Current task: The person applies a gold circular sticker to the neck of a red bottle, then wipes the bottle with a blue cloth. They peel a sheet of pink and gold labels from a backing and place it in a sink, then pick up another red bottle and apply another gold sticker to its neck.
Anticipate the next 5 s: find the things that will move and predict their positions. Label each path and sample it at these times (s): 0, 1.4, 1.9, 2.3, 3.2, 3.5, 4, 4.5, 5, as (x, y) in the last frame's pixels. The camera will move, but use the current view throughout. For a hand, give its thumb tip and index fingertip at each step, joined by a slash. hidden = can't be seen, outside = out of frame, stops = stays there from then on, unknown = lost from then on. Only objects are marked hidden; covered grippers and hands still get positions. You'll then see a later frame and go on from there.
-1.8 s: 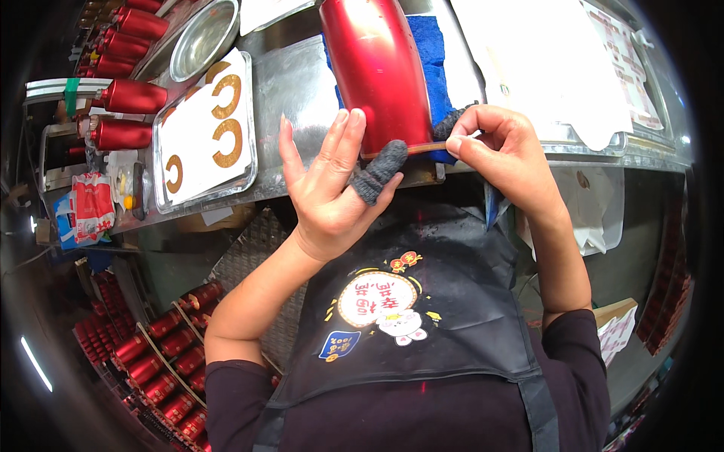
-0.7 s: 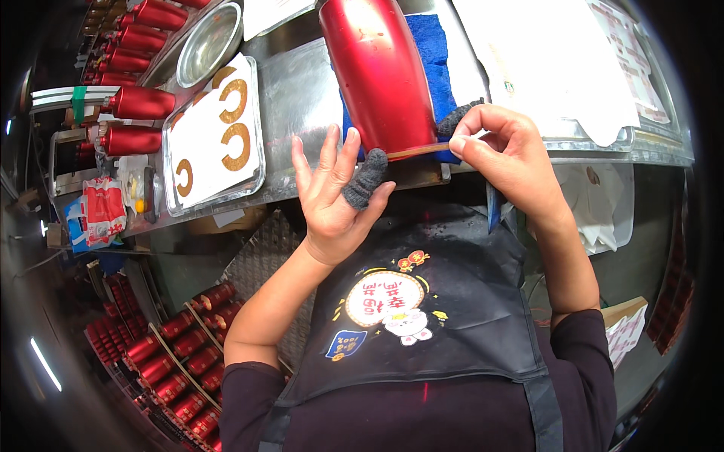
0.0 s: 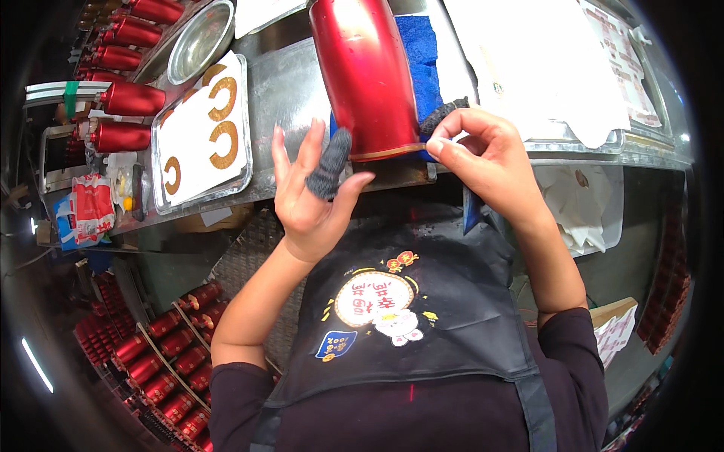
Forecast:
thin gold strip decal: (387, 153) (379, 156) (377, 155) (360, 158) (399, 153) (381, 154) (371, 156) (383, 148) (403, 140)
blue squeegee card: (469, 211) (440, 224) (420, 222) (426, 219) (419, 220) (417, 220) (416, 215) (415, 210) (447, 202)
left hand: (365, 175)/(349, 140) (362, 188)/(339, 150) (371, 191)/(360, 158) (371, 183)/(376, 153) (369, 189)/(359, 161) (372, 192)/(361, 159) (373, 192)/(359, 166) (375, 187)/(362, 155) (403, 188)/(397, 172)
right hand: (430, 147)/(440, 152) (412, 151)/(427, 145) (391, 150)/(430, 123) (407, 147)/(423, 127) (380, 152)/(412, 112) (392, 148)/(416, 113) (383, 147)/(421, 105) (404, 135)/(414, 106) (449, 138)/(438, 109)

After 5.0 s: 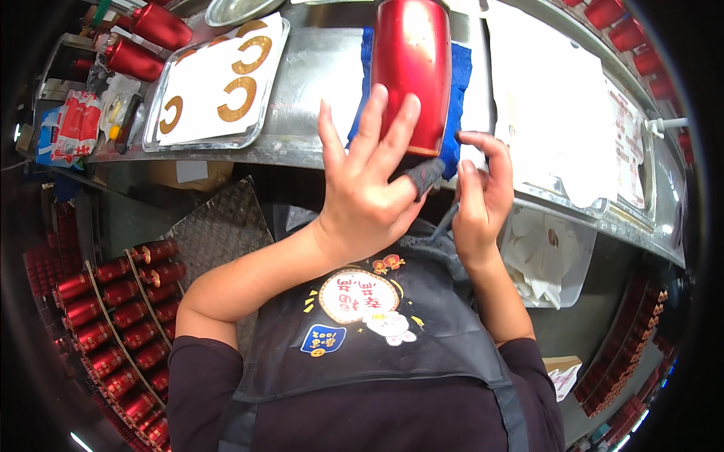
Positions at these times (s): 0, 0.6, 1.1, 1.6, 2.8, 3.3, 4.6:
red bottle: (412, 70) (405, 56) (413, 76) (427, 64) (419, 70) (417, 88) (421, 40)
thin gold strip decal: (421, 150) (415, 158) (402, 158) hidden hidden (410, 181) hidden
gold lettered label decal: hidden hidden (519, 139) (519, 139) (529, 93) (534, 79) (567, 90)
blue squeegee card: (447, 218) hidden hidden hidden (566, 91) (563, 78) (650, 162)
left hand: (406, 195)/(407, 177) (409, 146)/(432, 107) (391, 151)/(364, 78) (421, 157)/(432, 94) (428, 178)/(456, 124) (422, 191)/(400, 80) (514, 98)/(508, 60)
right hand: (465, 162)/(465, 134) (431, 193)/(428, 173) (429, 200)/(429, 181) (434, 199)/(418, 177) (545, 53)/(555, 53) (539, 49)/(552, 34) (613, 67)/(619, 61)

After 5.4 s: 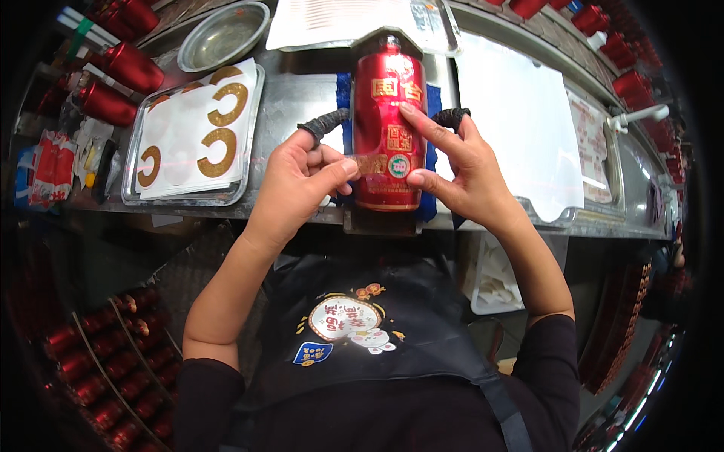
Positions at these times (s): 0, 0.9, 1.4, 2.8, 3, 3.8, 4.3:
left hand: (352, 164)/(343, 123) (385, 183)/(393, 131) (381, 180)/(358, 99) (391, 189)/(368, 101) (392, 186)/(379, 99) (380, 177)/(376, 96) unknown
right hand: (407, 185)/(408, 113) (410, 176)/(414, 97) (406, 177)/(414, 93) (403, 175)/(407, 92) (404, 173)/(407, 93) (410, 182)/(415, 102) (410, 181)/(413, 104)

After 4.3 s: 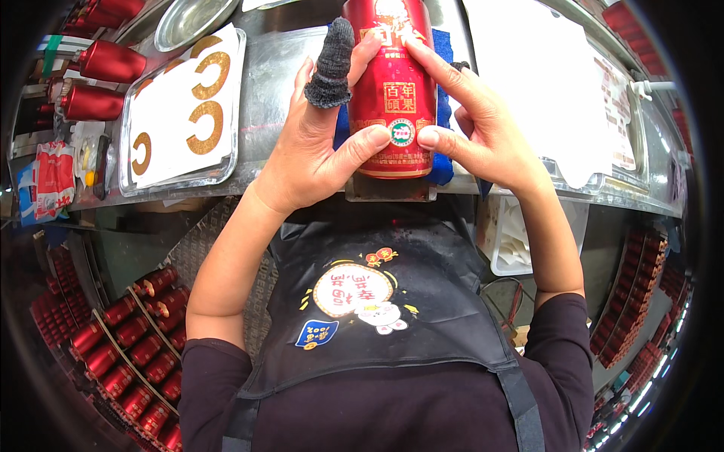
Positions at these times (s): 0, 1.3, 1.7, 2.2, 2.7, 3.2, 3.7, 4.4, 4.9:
gold lettered label decal: (399, 93) (401, 97) (398, 97) (397, 62) (408, 102) (405, 101) (407, 93) (398, 92) (360, 94)
blue squeegee card: (484, 186) (487, 180) (512, 120) (411, 112) outside (462, 1) (387, 213) (440, 2) (461, 145)
right hand: (419, 140)/(417, 50) (421, 135)/(424, 36) (523, 48)/(492, 40) (408, 119)/(398, 88) outside (444, 9)/outside (403, 230)/(396, 232) (422, 23)/outside (455, 129)/(470, 124)

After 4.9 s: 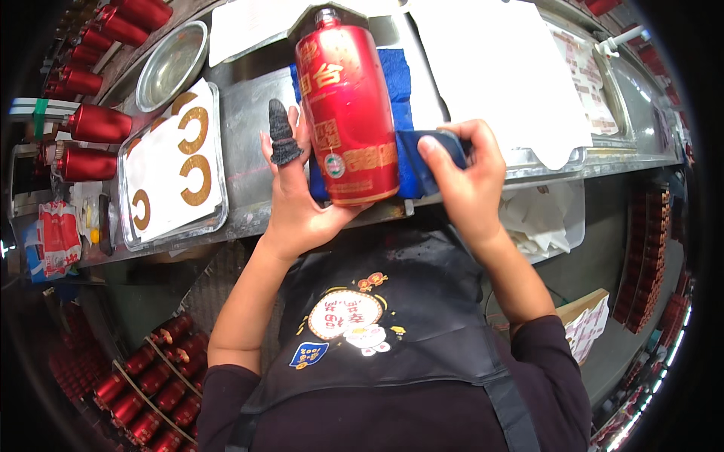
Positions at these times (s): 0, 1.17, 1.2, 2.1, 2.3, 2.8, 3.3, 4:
thin gold strip decal: (364, 199) (371, 195) (370, 195) (364, 191) (346, 198) (363, 193) (367, 198) (370, 200)
gold lettered label decal: (326, 129) (387, 109) (386, 100) (387, 109) (381, 139) (389, 112) (378, 118) (354, 128)
blue squeegee card: (428, 158) (433, 164) (436, 159) (401, 154) (390, 175) (415, 132) (351, 58) (360, 113)
left hand: (372, 201)/(308, 109) (393, 209)/(354, 148) (396, 209)/(363, 160) (383, 177)/(336, 132) (382, 179)/(319, 128) (372, 187)/(308, 130) (386, 198)/(314, 125) (375, 205)/(316, 126)
right hand: (419, 144)/(433, 135) (419, 155)/(446, 138) (421, 155)/(446, 138) (403, 164)/(394, 155) (378, 180)/(369, 166) (407, 168)/(414, 157) (355, 71)/(351, 54) (376, 110)/(366, 99)

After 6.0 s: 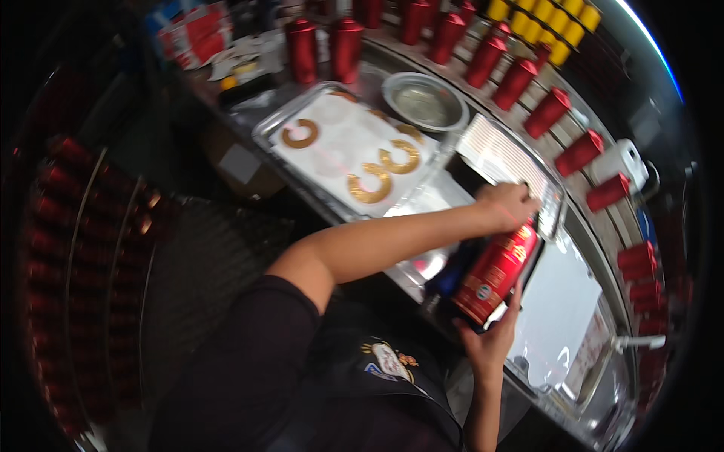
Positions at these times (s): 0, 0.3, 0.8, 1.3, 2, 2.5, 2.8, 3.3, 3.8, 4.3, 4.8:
red bottle: (498, 269) (500, 279) (193, 260) (156, 254) hidden hidden hidden hidden hidden hidden hidden
blue squeegee card: hidden hidden hidden hidden (510, 362) (528, 355) (529, 330) (529, 324) outside (460, 429) (566, 399)
white backing sheet: (554, 307) (554, 307) (554, 307) (554, 307) (543, 298) (542, 295) (540, 293) (539, 284) (565, 413) (483, 417) (499, 420)
left hand: (532, 196)/(518, 197) (534, 208)/(521, 204) (177, 253)/(170, 257) (146, 249)/(141, 250) (150, 216)/(145, 219) (429, 223)/(446, 203) (483, 279)/(504, 273) (486, 279)/(502, 274) (526, 291)/(536, 291) (590, 287)/(591, 280) (581, 293)/(581, 290)
right hand: (460, 325)/(522, 291) (460, 327)/(519, 286) (359, 273)/(345, 214) (531, 243)/(540, 206) (532, 336)/(548, 329) (548, 338)/(551, 337) (542, 305)/(547, 310) (547, 303)/(549, 302) (550, 442)/(551, 438) (480, 430)/(477, 437) (584, 391)/(590, 388)

